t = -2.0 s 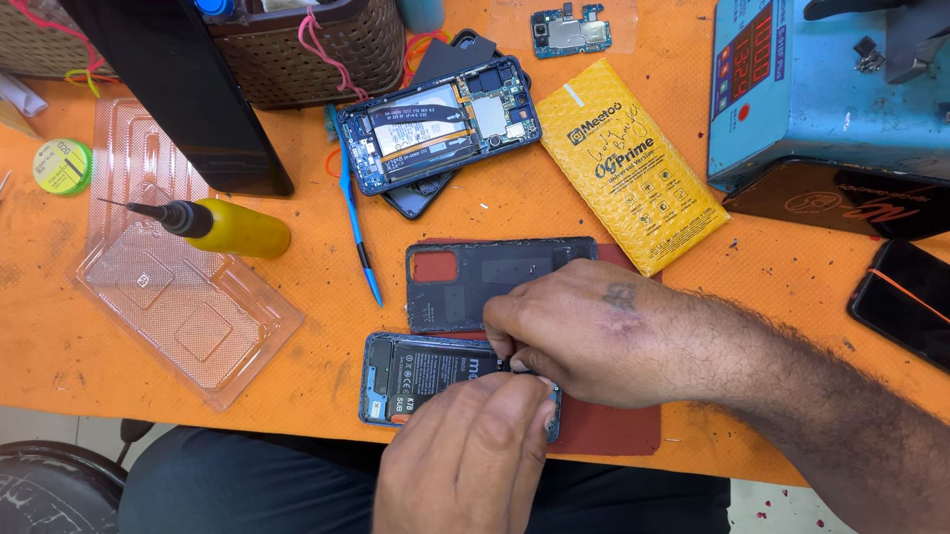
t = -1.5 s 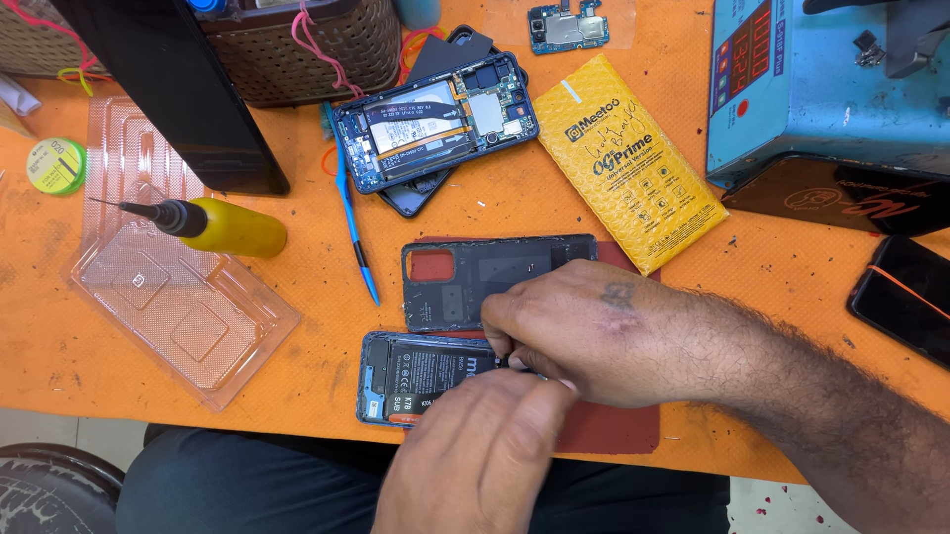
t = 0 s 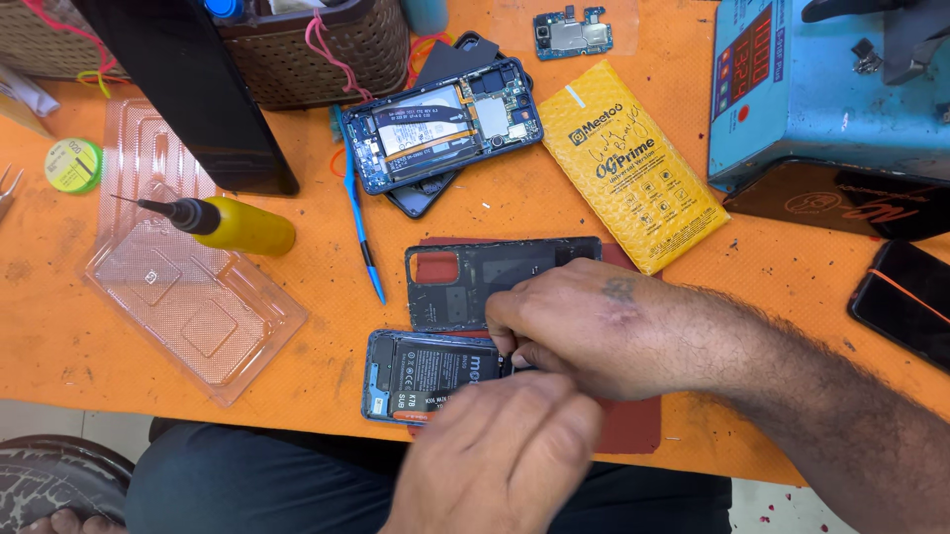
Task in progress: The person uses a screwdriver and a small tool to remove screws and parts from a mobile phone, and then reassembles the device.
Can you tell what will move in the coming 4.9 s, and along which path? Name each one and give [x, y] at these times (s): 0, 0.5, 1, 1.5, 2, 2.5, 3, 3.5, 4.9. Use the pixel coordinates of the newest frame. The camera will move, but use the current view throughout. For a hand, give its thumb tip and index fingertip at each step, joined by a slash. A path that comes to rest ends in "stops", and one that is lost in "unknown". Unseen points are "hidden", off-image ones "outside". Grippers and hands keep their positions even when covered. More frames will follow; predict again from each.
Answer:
silver screwdriver with red cap: [392, 383] [451, 362] [493, 347] [508, 339] [499, 331] [508, 337] [517, 347] [528, 367] [508, 336]
silver and black camera lens cover: hidden [535, 369] [535, 369] [535, 369] [535, 369] [541, 367] [551, 363] [561, 361] [548, 317]
left hand: [570, 445]/[568, 406] [476, 390]/[481, 346] [518, 403]/[520, 346] [520, 398]/[518, 352] [524, 403]/[518, 351] [528, 401]/[518, 359] [513, 390]/[515, 362] [518, 385]/[517, 364] [515, 332]/[514, 311]
right hand: [521, 365]/[513, 345] [523, 363]/[514, 346] [581, 383]/[573, 330] [561, 426]/[567, 347] [559, 424]/[567, 347] [559, 426]/[569, 347] [560, 417]/[565, 345] [577, 382]/[578, 353] [563, 370]/[570, 321]

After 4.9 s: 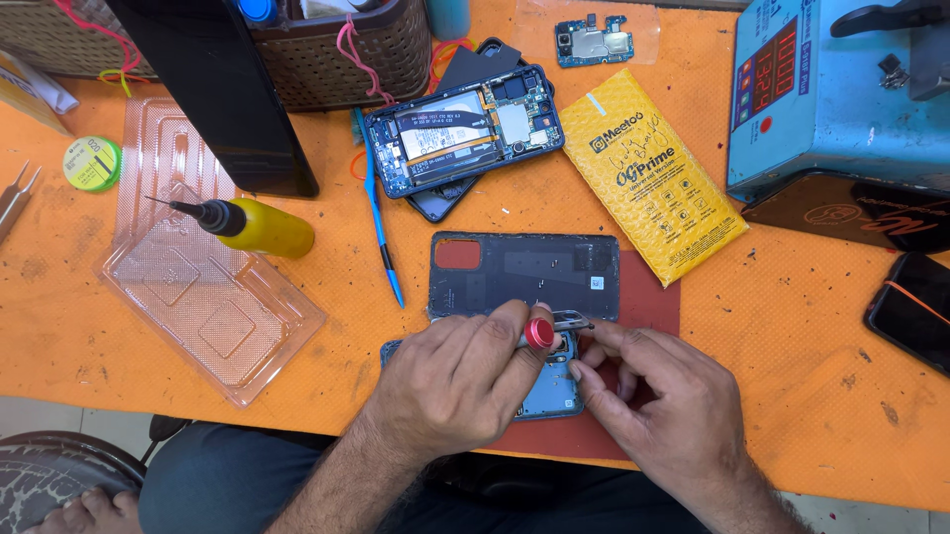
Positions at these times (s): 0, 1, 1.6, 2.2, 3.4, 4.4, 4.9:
blue smartphone without back cover: [484, 378] [484, 376] [469, 378] [466, 381] [493, 404] [519, 388] [507, 394]
silver screwdriver with red cap: [530, 338] [464, 298] [359, 314] [366, 316] [361, 346] stops
silver and black camera lens cover: [567, 320] [511, 256] stops
left hand: [536, 334]/[536, 314] [486, 313]/[471, 298] [373, 342]/[367, 317] [374, 353]/[366, 318] [443, 465]/[450, 373] [481, 415]/[481, 373] [482, 393]/[480, 368]
right hand: [579, 374]/[587, 326] [596, 367]/[594, 330] [547, 386]/[542, 355] [541, 367]/[548, 356] [598, 448]/[600, 332] [663, 385]/[657, 346] [611, 362]/[586, 335]

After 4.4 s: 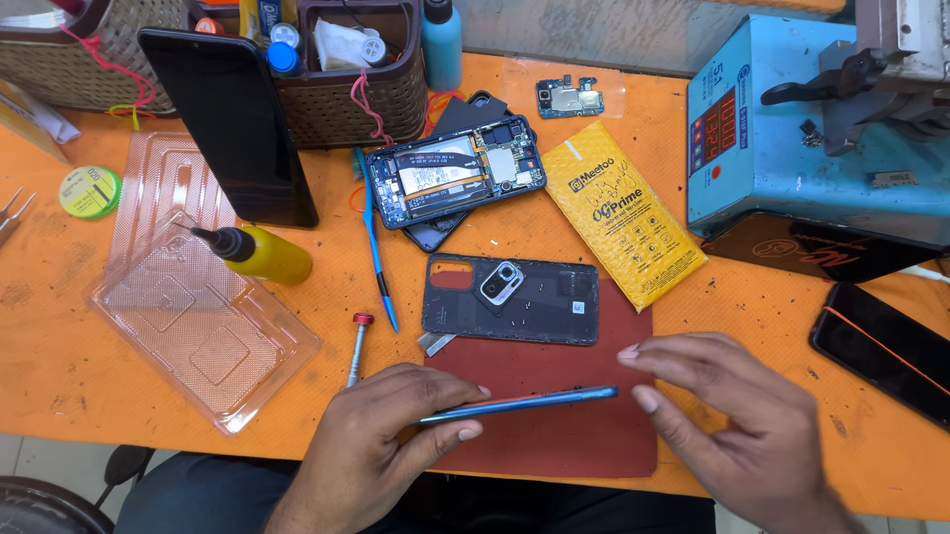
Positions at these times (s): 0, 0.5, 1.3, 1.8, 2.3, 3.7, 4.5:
blue smartphone without back cover: [512, 403] [500, 410] [494, 410] [489, 412] [494, 414] [498, 418] [509, 374]
left hand: [475, 431]/[475, 392] [476, 410]/[472, 389] [473, 401]/[467, 383] [472, 400]/[467, 386] [472, 405]/[468, 384] [472, 415]/[466, 390] [510, 390]/[467, 319]
right hand: [638, 398]/[632, 363] [593, 379]/[569, 355] [581, 373]/[559, 353] [587, 392]/[576, 359] [593, 376]/[566, 358] [563, 309]/[563, 291] [552, 422]/[556, 384]

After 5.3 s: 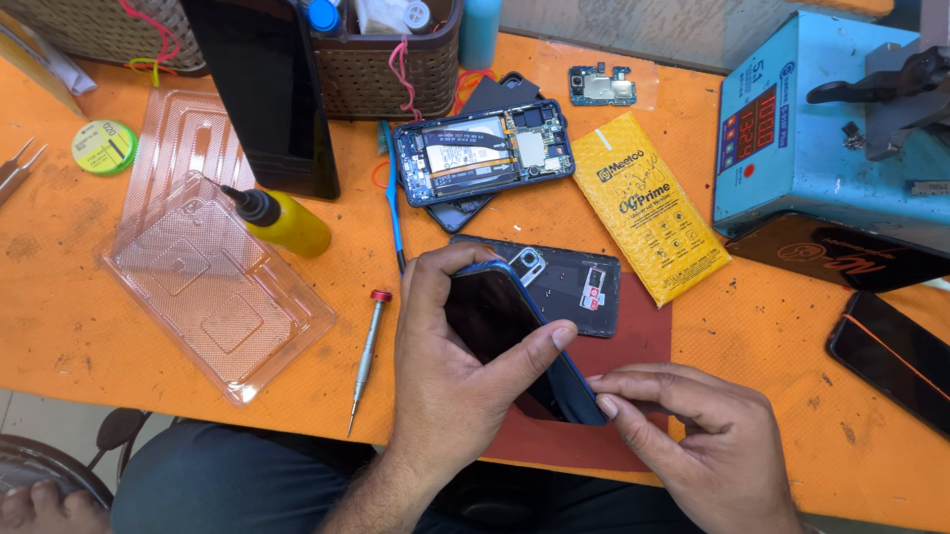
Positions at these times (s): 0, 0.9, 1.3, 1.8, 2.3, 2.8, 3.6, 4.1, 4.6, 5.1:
blue smartphone without back cover: [525, 344] [535, 359] [543, 359] [594, 401] [613, 404] [620, 403] [620, 405] [627, 397] [600, 402] [604, 393]
left hand: [564, 331]/[491, 260] [556, 370]/[522, 296] [589, 404]/[553, 307] [603, 451]/[617, 352] [608, 446]/[615, 357] [615, 437]/[622, 343] [604, 439]/[636, 327] [611, 439]/[652, 327] [643, 429]/[695, 344] [563, 405]/[593, 379]
right hand: [611, 408]/[599, 381] [596, 391]/[608, 355] [600, 345]/[612, 301] [668, 418]/[655, 372] [681, 429]/[657, 376] [687, 422]/[669, 368] [699, 435]/[684, 383] [702, 414]/[705, 370] [721, 416]/[725, 369] [716, 405]/[710, 381]

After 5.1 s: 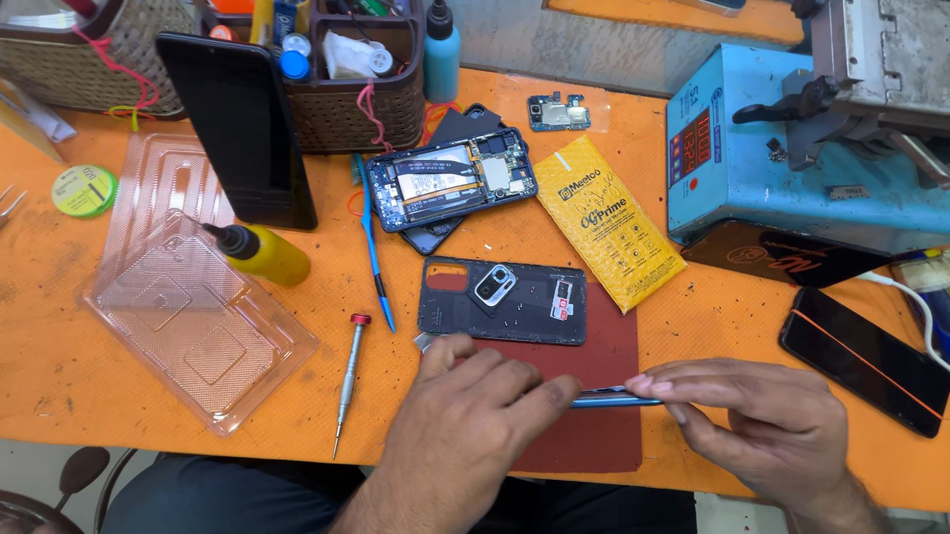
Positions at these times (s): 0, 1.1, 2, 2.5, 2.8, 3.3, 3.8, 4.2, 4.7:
blue smartphone without back cover: [572, 399] [555, 400] [553, 401] [552, 402] [551, 402] [549, 406] [542, 410] [540, 366] [518, 380]
left hand: [534, 412]/[560, 386] [543, 417]/[546, 394] [549, 421]/[545, 398] [548, 422]/[545, 399] [547, 421]/[543, 398] [547, 419]/[542, 397] [539, 435]/[534, 343] [564, 429]/[423, 287] [569, 428]/[452, 291]
right hand: [675, 404]/[667, 381] [616, 416]/[598, 383] [624, 421]/[617, 389] [598, 423]/[605, 395] [585, 423]/[609, 400] [573, 419]/[623, 404] [580, 434]/[568, 401] [564, 408]/[573, 375] [600, 450]/[582, 390]

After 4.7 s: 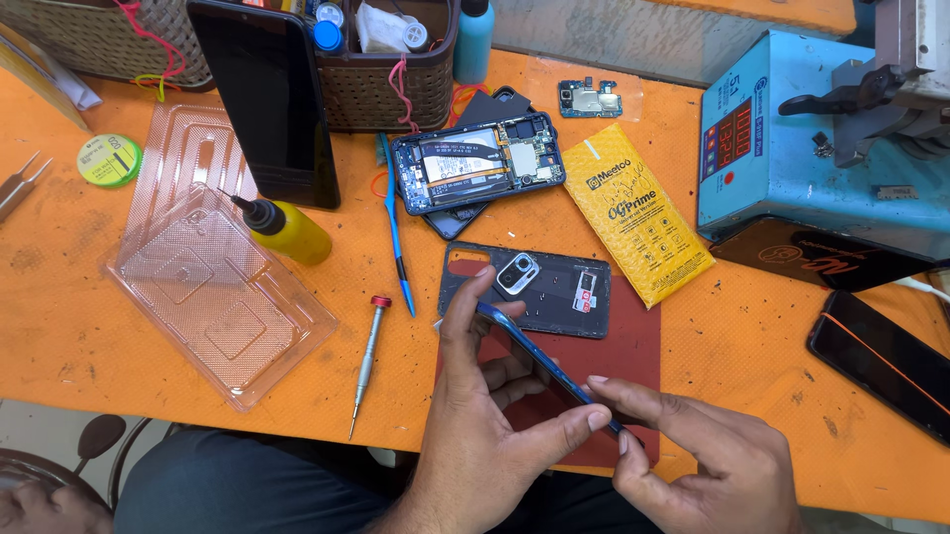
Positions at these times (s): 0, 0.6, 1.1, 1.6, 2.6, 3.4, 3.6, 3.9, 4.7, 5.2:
blue smartphone without back cover: [546, 368] [554, 374] [554, 378] [550, 374] [563, 389] [603, 385] [609, 386] [624, 392] [640, 413] [643, 409]
left hand: [600, 419]/[483, 274] [603, 428]/[487, 279] [614, 427]/[499, 289] [616, 429]/[514, 297] [649, 466]/[554, 320] [624, 447]/[648, 375] [627, 446]/[655, 378] [642, 419]/[681, 383] [650, 418]/[686, 379] [654, 417]/[706, 378]
right hand: [627, 443]/[611, 382] [620, 426]/[613, 379] [608, 410]/[610, 347] [602, 404]/[612, 357] [599, 383]/[603, 343] [686, 444]/[689, 400] [699, 442]/[701, 409] [709, 460]/[727, 411] [741, 478]/[744, 373] [749, 461]/[777, 342]

